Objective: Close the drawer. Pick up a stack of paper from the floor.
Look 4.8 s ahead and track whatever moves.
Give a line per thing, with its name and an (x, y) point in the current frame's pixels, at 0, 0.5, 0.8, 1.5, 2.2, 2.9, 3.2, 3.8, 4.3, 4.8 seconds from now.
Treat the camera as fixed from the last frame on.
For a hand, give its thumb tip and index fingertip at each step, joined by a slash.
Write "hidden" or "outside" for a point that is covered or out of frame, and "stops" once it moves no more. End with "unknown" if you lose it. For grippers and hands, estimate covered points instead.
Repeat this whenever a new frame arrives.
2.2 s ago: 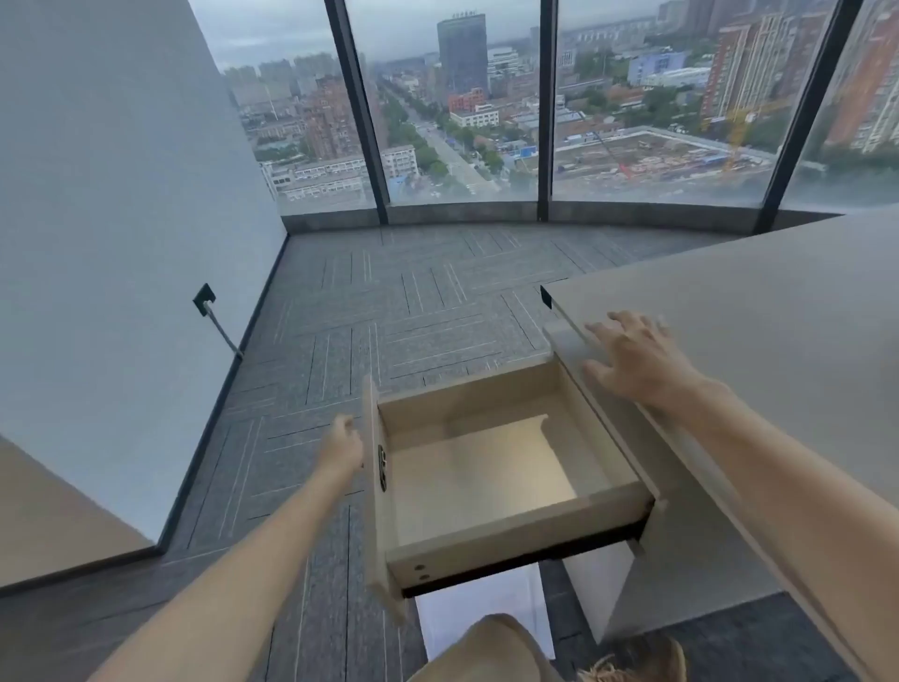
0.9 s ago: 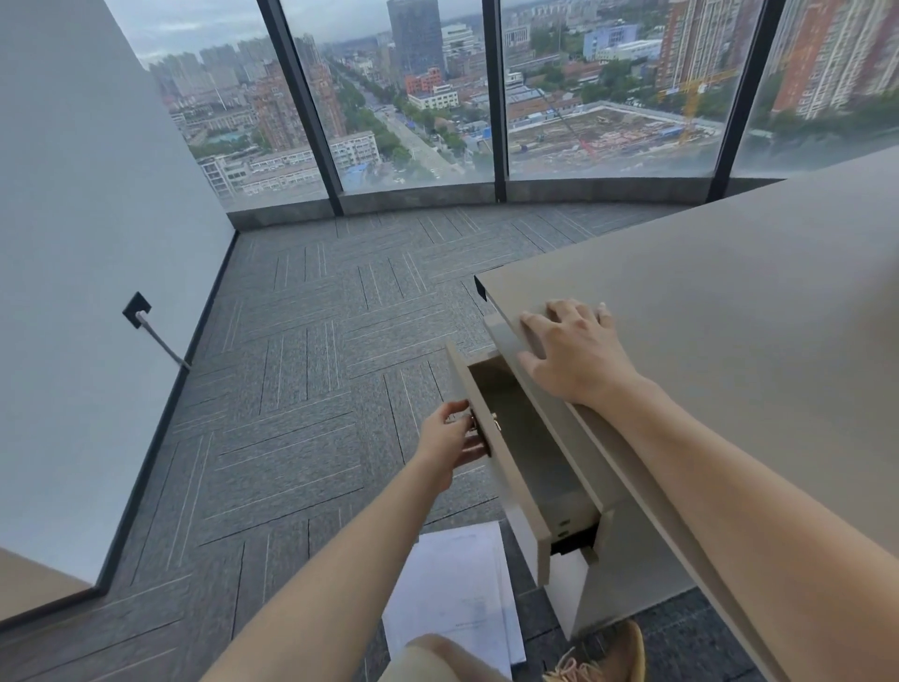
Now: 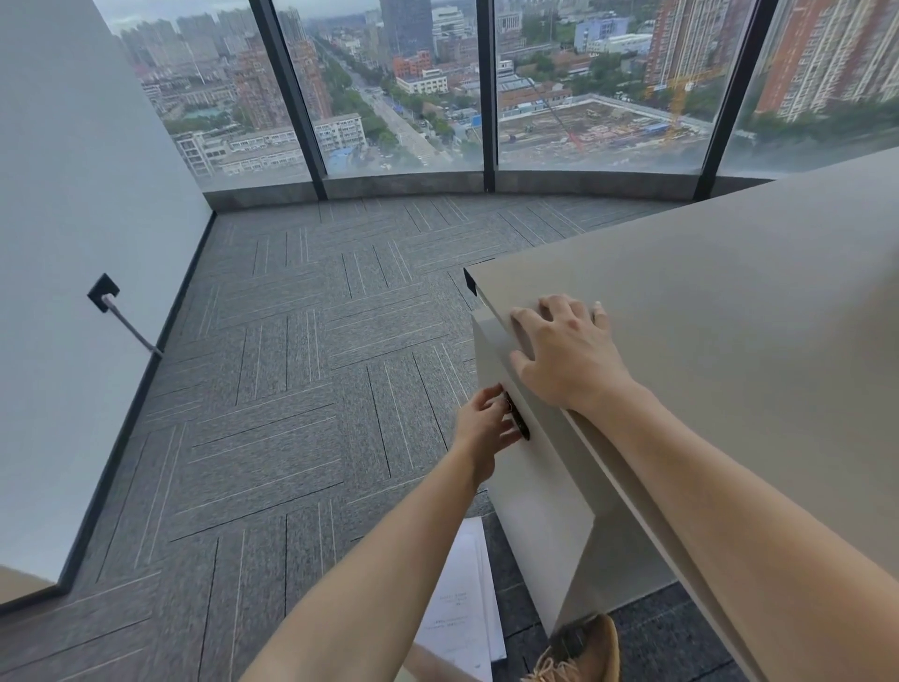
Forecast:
stack of white printed paper: (458, 602) (458, 602) (458, 602) (458, 602) (458, 602) (458, 602) (458, 602) (430, 613) stops
left hand: (510, 397)/(513, 392) (508, 406)/(510, 419) (505, 412)/(510, 422) (435, 422)/(441, 430) (246, 510)/(251, 514) (331, 571)/(329, 573) (358, 601)/(363, 603) (388, 612)/(369, 608) (394, 613)/(378, 611) (389, 615)/(379, 617)
right hand: (515, 349)/(515, 315) (516, 350)/(516, 317) (515, 349)/(518, 318) (500, 378)/(508, 344) (344, 540)/(365, 479) (407, 530)/(422, 517) (437, 560)/(449, 549) (440, 592)/(461, 563) (442, 596)/(462, 565) (451, 600)/(461, 583)

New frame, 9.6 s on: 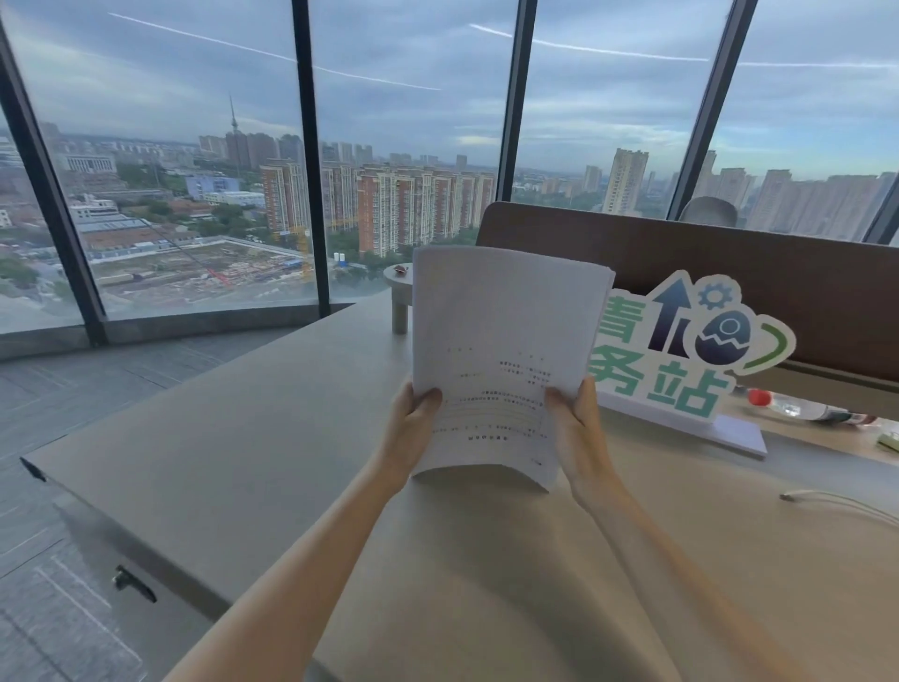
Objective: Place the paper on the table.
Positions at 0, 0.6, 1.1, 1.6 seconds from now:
stack of white printed paper: (500, 366) (452, 384) (394, 405) (376, 378)
left hand: (435, 396)/(445, 380) (377, 397)/(390, 396) (330, 398)/(335, 398) (318, 366)/(328, 366)
right hand: (551, 393)/(550, 370) (511, 404)/(498, 379) (446, 406)/(437, 403) (425, 380)/(416, 382)

